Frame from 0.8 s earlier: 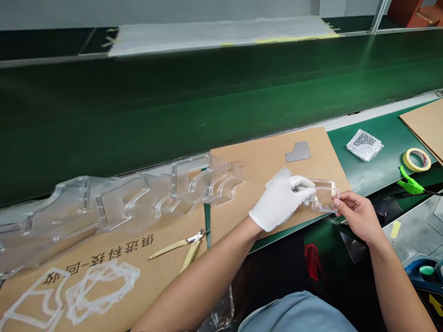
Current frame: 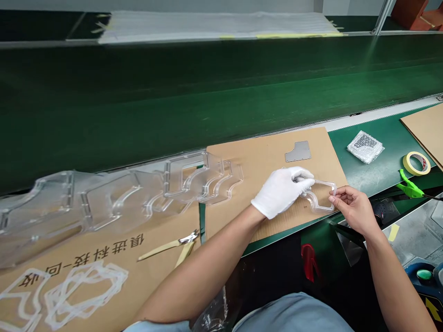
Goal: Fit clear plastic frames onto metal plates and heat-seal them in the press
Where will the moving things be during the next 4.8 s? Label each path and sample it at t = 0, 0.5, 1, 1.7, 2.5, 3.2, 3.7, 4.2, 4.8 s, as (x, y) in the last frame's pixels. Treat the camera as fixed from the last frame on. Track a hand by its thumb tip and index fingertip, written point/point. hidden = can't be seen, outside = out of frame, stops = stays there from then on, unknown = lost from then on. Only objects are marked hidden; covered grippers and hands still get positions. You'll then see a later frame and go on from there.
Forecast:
left hand: (313, 181)/(312, 183) (311, 182)/(312, 181) (310, 183)/(312, 182) (310, 183)/(313, 179) (309, 180)/(310, 177) (307, 179)/(308, 180) (307, 182)/(309, 180) (310, 188)/(311, 178) (318, 192)/(313, 172)
right hand: (329, 197)/(330, 196) (329, 205)/(333, 189) (325, 203)/(337, 178) (335, 200)/(339, 182) (330, 181)/(330, 183) (317, 178)/(319, 181) (312, 179)/(317, 178) (316, 193)/(326, 172) (324, 201)/(333, 177)

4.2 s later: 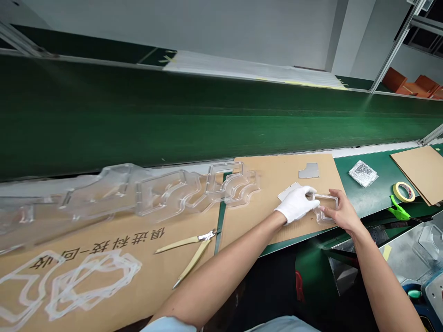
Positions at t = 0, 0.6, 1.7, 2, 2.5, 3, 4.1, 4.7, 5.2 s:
metal plate with black face: (289, 192) (289, 192) (295, 191) (293, 192) (289, 195) (343, 295) (339, 278) (334, 244) (342, 273)
left hand: (316, 203)/(317, 195) (323, 207)/(319, 190) (298, 202)/(297, 191) (299, 203)/(299, 192) (286, 188)/(291, 188) (345, 265)/(347, 280) (337, 300)/(336, 277) (336, 256)/(333, 242) unknown
right hand: (322, 207)/(330, 191) (328, 215)/(336, 195) (340, 213)/(343, 202) (345, 229)/(345, 218) (355, 249)/(353, 234) (342, 314)/(354, 248) (358, 280)/(346, 233) (344, 266)/(345, 216) (355, 276)/(330, 223)

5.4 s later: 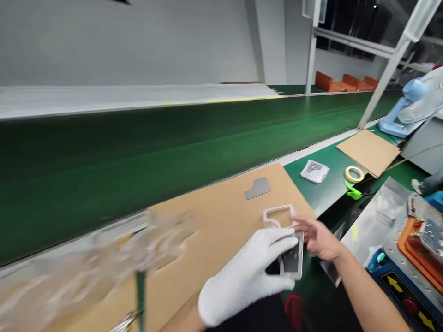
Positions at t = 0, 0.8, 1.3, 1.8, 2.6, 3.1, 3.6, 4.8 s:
metal plate with black face: (291, 256) (283, 215) (283, 216) (284, 215) (284, 216) (284, 217) (283, 220) (278, 216)
left hand: (285, 269)/(294, 241) (291, 229)/(287, 213) (291, 231)/(286, 214) (287, 223)/(284, 217) (281, 223)/(284, 218) (284, 224)/(285, 217) (274, 216)/(277, 210) (304, 271)/(300, 277)
right hand: (309, 247)/(293, 219) (289, 231)/(285, 202) (286, 232)/(284, 203) (285, 233)/(285, 203) (285, 234)/(284, 207) (286, 233)/(284, 209) (287, 232)/(282, 211) (329, 231)/(325, 231)

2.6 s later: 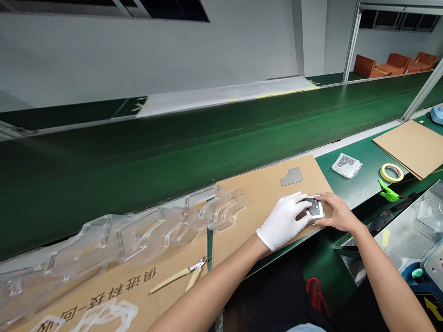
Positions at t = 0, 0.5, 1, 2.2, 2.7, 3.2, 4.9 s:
left hand: (311, 214)/(313, 209) (313, 215)/(314, 208) (305, 205)/(308, 200) (328, 264)/(324, 267) (304, 216)/(300, 200) (303, 214)/(303, 205) outside
right hand: (314, 224)/(314, 198) (315, 224)/(314, 200) (315, 223)/(313, 201) (359, 232)/(354, 230) (323, 225)/(313, 208) (322, 241)/(317, 219) outside

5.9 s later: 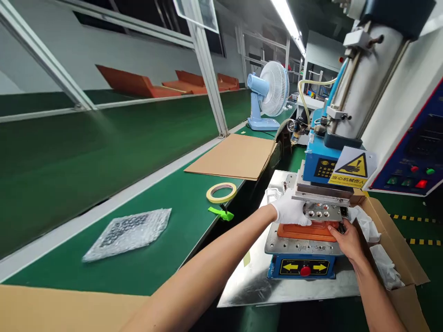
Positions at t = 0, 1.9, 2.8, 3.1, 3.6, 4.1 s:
perforated steel cover plate: (319, 211) (253, 250) stops
black-faced plate in clear shell: hidden (233, 305) outside outside outside outside
left hand: (309, 225)/(313, 206) outside/(210, 315) unknown
right hand: (329, 225)/(331, 221) (246, 331)/(246, 290) outside outside outside outside

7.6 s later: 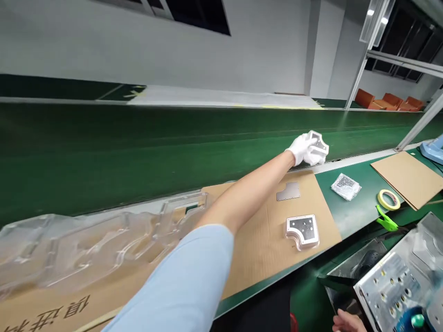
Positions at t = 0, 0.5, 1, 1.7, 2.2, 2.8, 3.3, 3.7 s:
thin translucent plastic frame: (302, 230) (302, 230) (305, 231) outside outside outside outside outside
clear molded plastic shell: (302, 234) (302, 234) (305, 235) outside outside outside outside outside
metal plate with black face: (302, 228) (302, 228) (305, 229) outside outside outside outside outside
perforated steel cover plate: (390, 289) (390, 289) (390, 289) (390, 289) (390, 289) (385, 297) (384, 290) (386, 284)
left hand: (320, 138)/(319, 139) (301, 138)/(291, 135) (311, 169)/(311, 162) outside outside (377, 299)/(376, 287) (379, 329)/(383, 277) (393, 309)/(382, 273)

